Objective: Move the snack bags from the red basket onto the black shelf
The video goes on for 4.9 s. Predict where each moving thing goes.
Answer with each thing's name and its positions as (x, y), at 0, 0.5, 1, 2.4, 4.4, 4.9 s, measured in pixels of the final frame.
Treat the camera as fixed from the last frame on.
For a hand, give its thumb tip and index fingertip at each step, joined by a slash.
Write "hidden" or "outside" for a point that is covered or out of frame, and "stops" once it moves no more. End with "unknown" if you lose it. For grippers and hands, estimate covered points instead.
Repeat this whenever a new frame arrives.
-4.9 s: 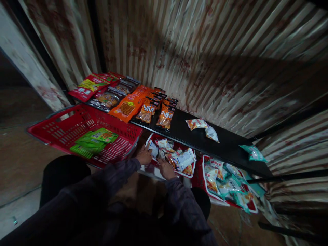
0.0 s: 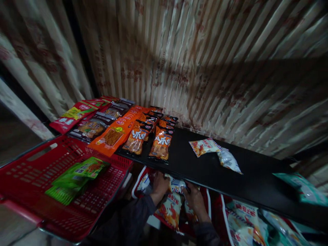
right hand: (183, 188)/(183, 183) (183, 189)/(183, 181) (182, 192)/(183, 185) (177, 191)/(175, 190) unknown

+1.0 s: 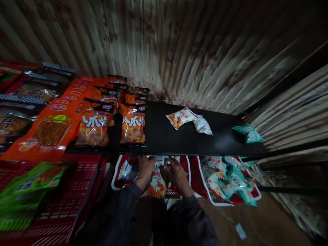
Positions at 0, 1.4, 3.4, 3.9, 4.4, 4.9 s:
left hand: (152, 157)/(150, 151) (142, 174)/(143, 163) unknown
right hand: (164, 167)/(164, 160) (160, 168)/(158, 166) unknown

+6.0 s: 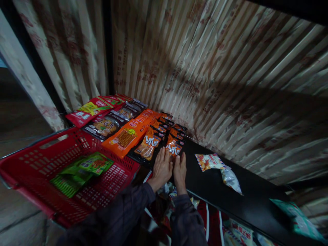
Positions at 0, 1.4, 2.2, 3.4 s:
left hand: (169, 163)/(167, 150) (172, 144)/(167, 137) (172, 144)/(167, 138) (170, 157)/(170, 145)
right hand: (179, 156)/(183, 153) (190, 137)/(183, 136) (187, 134)/(178, 133) (188, 148)/(189, 142)

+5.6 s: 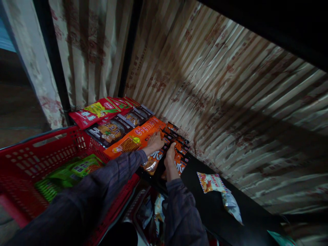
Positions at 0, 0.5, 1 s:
right hand: (176, 142)/(171, 141) (185, 130)/(177, 129) (184, 128)/(179, 128)

